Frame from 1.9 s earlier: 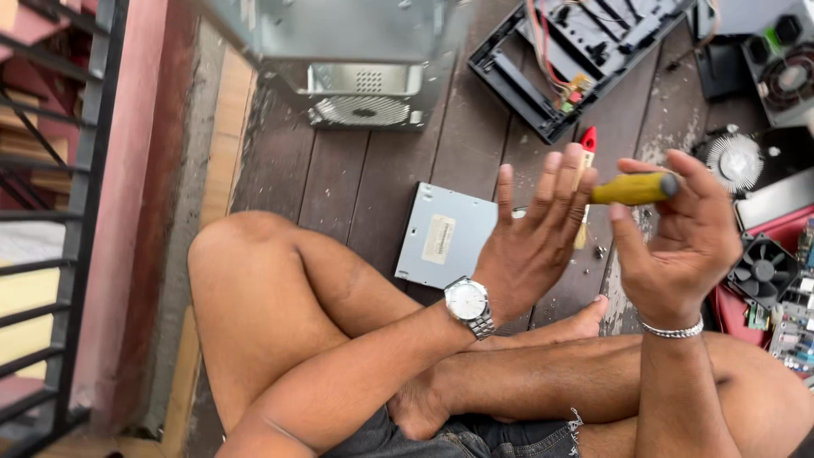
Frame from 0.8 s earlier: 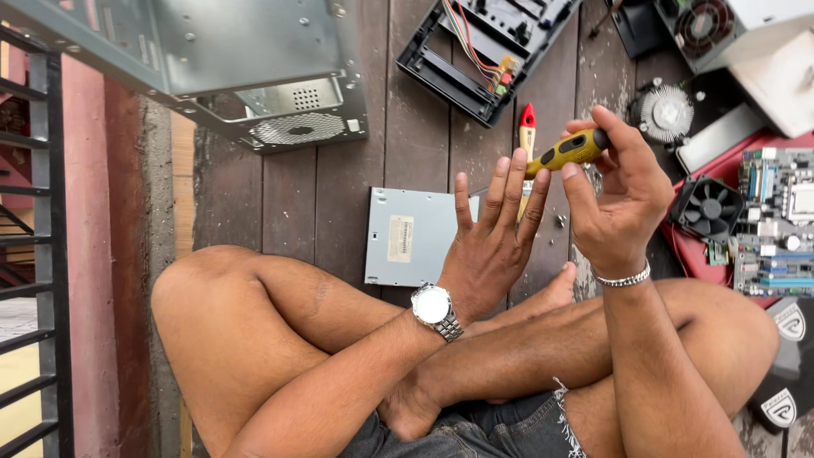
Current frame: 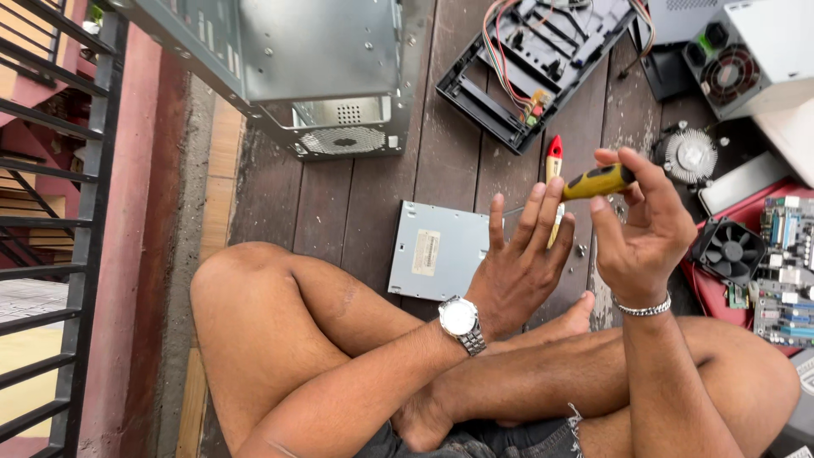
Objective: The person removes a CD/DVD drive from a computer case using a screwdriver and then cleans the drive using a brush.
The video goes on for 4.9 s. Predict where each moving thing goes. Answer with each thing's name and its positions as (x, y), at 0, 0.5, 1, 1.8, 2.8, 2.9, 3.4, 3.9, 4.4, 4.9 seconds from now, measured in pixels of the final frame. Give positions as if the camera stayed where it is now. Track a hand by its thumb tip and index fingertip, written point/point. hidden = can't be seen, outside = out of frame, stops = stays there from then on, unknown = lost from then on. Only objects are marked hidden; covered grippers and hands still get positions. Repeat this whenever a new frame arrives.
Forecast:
yellow-handled screwdriver: (588, 186) (585, 188) (593, 191) (543, 206) (593, 307) (595, 310) (562, 230) (569, 299) (562, 241) (645, 200)
left hand: (560, 244)/(568, 216) (566, 239)/(567, 218) (563, 246)/(574, 225) (543, 218)/(555, 196) (579, 290)/(594, 292) (579, 292)/(592, 295) (553, 246)/(554, 229) (568, 283)/(571, 287) (557, 260)/(553, 234) (539, 269)/(563, 232)
right hand: (599, 193)/(625, 152) (584, 186)/(615, 158) (607, 192)/(622, 161) (540, 229)/(572, 156) (493, 228)/(484, 214) (496, 227)/(487, 218) (614, 226)/(611, 226) (599, 234)/(590, 229) (535, 259)/(543, 210) (620, 191)/(636, 175)

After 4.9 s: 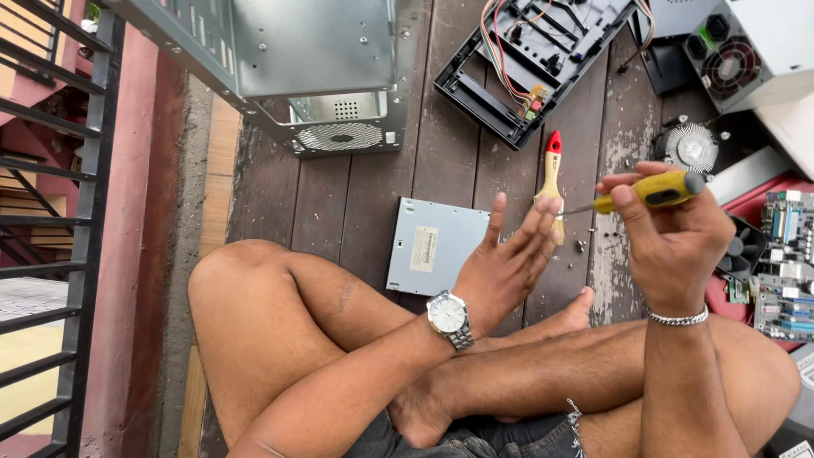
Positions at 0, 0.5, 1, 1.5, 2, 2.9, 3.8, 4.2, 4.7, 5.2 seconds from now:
yellow-handled screwdriver: (642, 195) (568, 205) (602, 208) (600, 213) (605, 213) (601, 221) (578, 234) (581, 238) (578, 240) (575, 244)
silver CD/DVD drive: (441, 249) (440, 250) (453, 234) (456, 227) (459, 210) stops
left hand: (537, 264)/(561, 228) (508, 298)/(507, 251) (502, 281)/(507, 247) (486, 285)/(513, 241) (511, 248)/(519, 232) (517, 255)/(524, 244) (513, 261)/(516, 247) stops
right hand: (617, 185)/(633, 170) (548, 200)/(564, 181) (575, 200)/(598, 182) (567, 214)/(599, 182) (581, 201)/(616, 178) (579, 202)/(607, 202) (551, 227)/(579, 216) (558, 235)/(590, 224) (551, 235)/(581, 224) (548, 236)/(580, 231)

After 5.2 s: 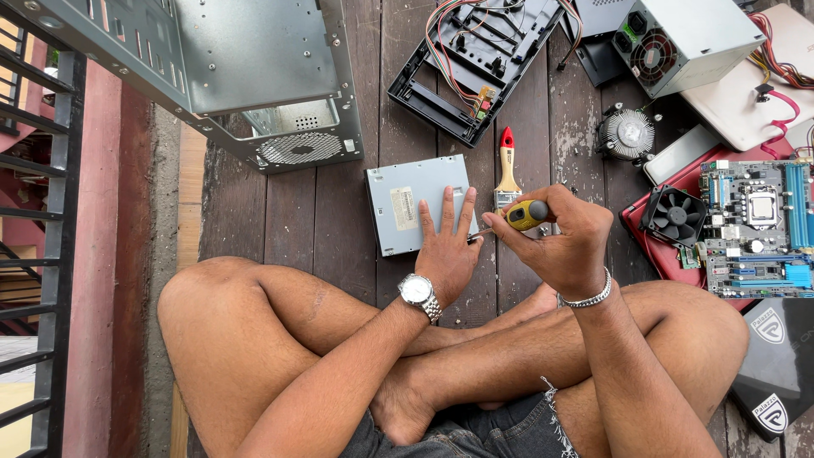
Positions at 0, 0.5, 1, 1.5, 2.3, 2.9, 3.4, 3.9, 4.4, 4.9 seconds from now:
yellow-handled screwdriver: (519, 218) (505, 222) (526, 237) (530, 227) (507, 226) (501, 254) (511, 240) (496, 242) (505, 242) (510, 246)
silver CD/DVD drive: (421, 205) (421, 204) (428, 206) (430, 212) (419, 220) (426, 221) (424, 213) stops
left hand: (475, 250)/(481, 236) (471, 253)/(480, 237) (463, 265)/(475, 251) (447, 278)/(451, 270) (437, 247)/(438, 247) (448, 264)/(448, 219) (503, 266)/(516, 222) (497, 254)/(496, 237) (504, 261)/(512, 233) (505, 255)/(512, 237)
right hand: (495, 214)/(521, 205) (466, 206)/(516, 235) (499, 220)/(534, 244) (504, 221)/(538, 233) (484, 236)/(520, 205) (483, 255)/(500, 244) (511, 244)/(501, 202) (492, 247)/(493, 223) (511, 249)/(507, 220) (505, 258)/(514, 220)

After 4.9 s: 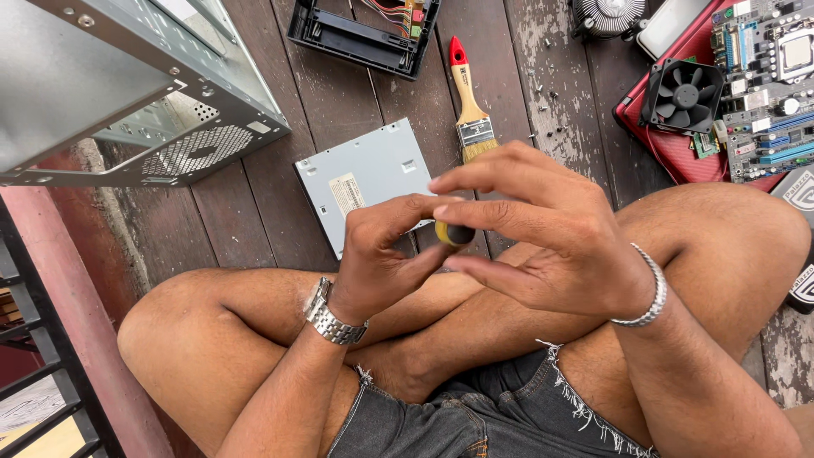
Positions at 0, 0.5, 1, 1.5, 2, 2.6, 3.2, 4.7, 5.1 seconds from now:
yellow-handled screwdriver: (453, 232) (460, 231) (461, 227) (459, 219) (461, 224) (393, 177) (318, 144) (311, 152) (326, 157)
left hand: (456, 232)/(458, 210) (459, 228)/(454, 210) (462, 226)/(459, 210) (463, 224)/(446, 202) (459, 229)/(450, 211) (429, 199)/(410, 189) (359, 172)/(340, 166) (343, 178)/(324, 173) (346, 190)/(328, 180)
right hand: (442, 260)/(439, 211) (442, 247)/(429, 209) (463, 230)/(430, 213) (443, 230)/(435, 196) (446, 242)/(414, 199) (471, 199)/(449, 149) (439, 226)/(441, 216) (511, 133)/(518, 131) (515, 106)/(515, 105)

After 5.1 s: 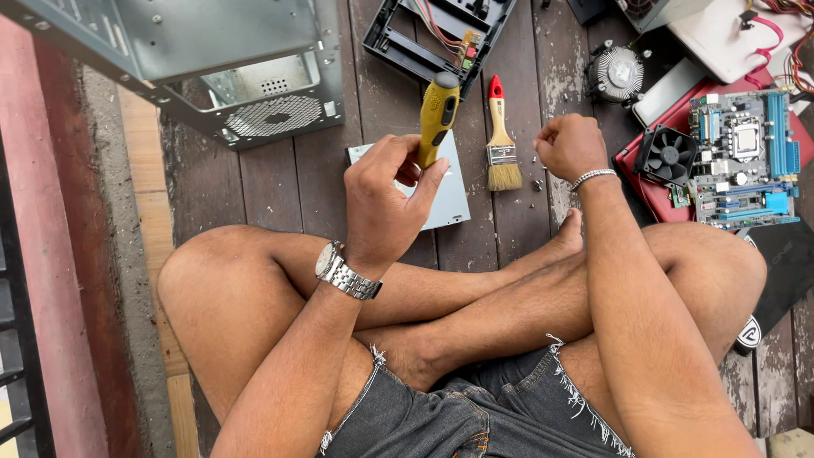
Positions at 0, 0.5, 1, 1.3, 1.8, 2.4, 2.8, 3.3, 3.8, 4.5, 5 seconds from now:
yellow-handled screwdriver: (435, 127) (438, 133) (533, 123) (605, 111) (619, 135) (534, 151) (525, 154) (526, 160) (522, 166) (520, 176) (522, 166)
silver CD/DVD drive: (410, 186) (410, 186) (410, 186) (417, 185) (418, 152) (420, 147) stops
left hand: (445, 157)/(429, 148) (450, 160)/(435, 152) (471, 220)/(469, 138) (419, 246)/(428, 141) (450, 223)/(420, 130) (450, 212)/(453, 145) (449, 213)/(452, 145) (449, 214)/(452, 146) (482, 196)/(497, 155) (516, 190)/(523, 174) (513, 181)/(512, 163)
right hand: (538, 143)/(537, 142) (493, 134)/(522, 114) (521, 124)/(519, 113) (593, 110)/(598, 100) (589, 145)/(644, 87) (513, 162)/(545, 127) (509, 161)/(544, 133) (509, 166)/(541, 137) (493, 175)/(537, 150) (525, 182)/(521, 158) (515, 178)/(537, 131)

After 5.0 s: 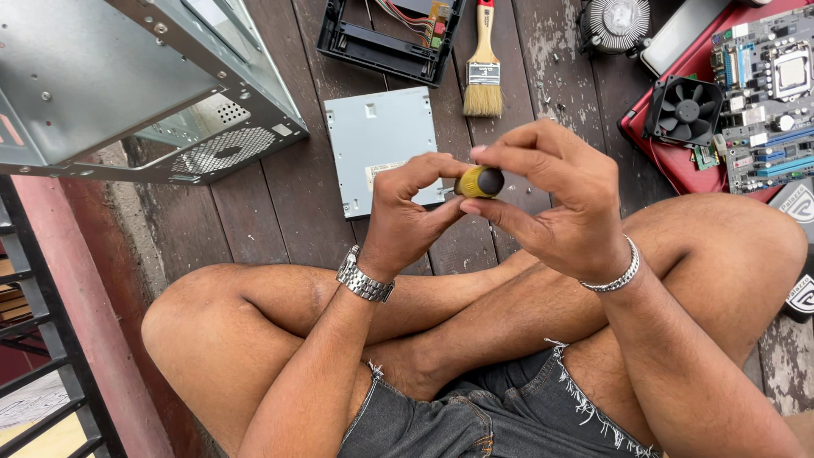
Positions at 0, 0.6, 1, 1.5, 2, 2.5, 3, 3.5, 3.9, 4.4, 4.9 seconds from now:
yellow-handled screwdriver: (476, 182) (474, 187) (482, 175) (482, 179) (488, 182) (478, 190) (442, 176) (392, 196) (359, 194) (339, 178) (376, 177)
left hand: (476, 192)/(470, 174) (485, 201)/(467, 179) (483, 191)/(476, 164) (492, 197)/(482, 148) (490, 192)/(478, 164) (476, 199)/(478, 177) (468, 185)/(461, 169) (449, 167)/(391, 202) (415, 159)/(363, 204) (377, 147)/(345, 189) (421, 176)/(395, 198)
right hand: (462, 204)/(477, 148) (461, 199)/(464, 165) (479, 184)/(483, 152) (482, 188)/(479, 158) (473, 189)/(474, 148) (465, 205)/(454, 165) (470, 193)/(474, 129) (457, 212)/(456, 185) (437, 212)/(443, 208) (513, 159)/(509, 164) (398, 225)/(389, 209)

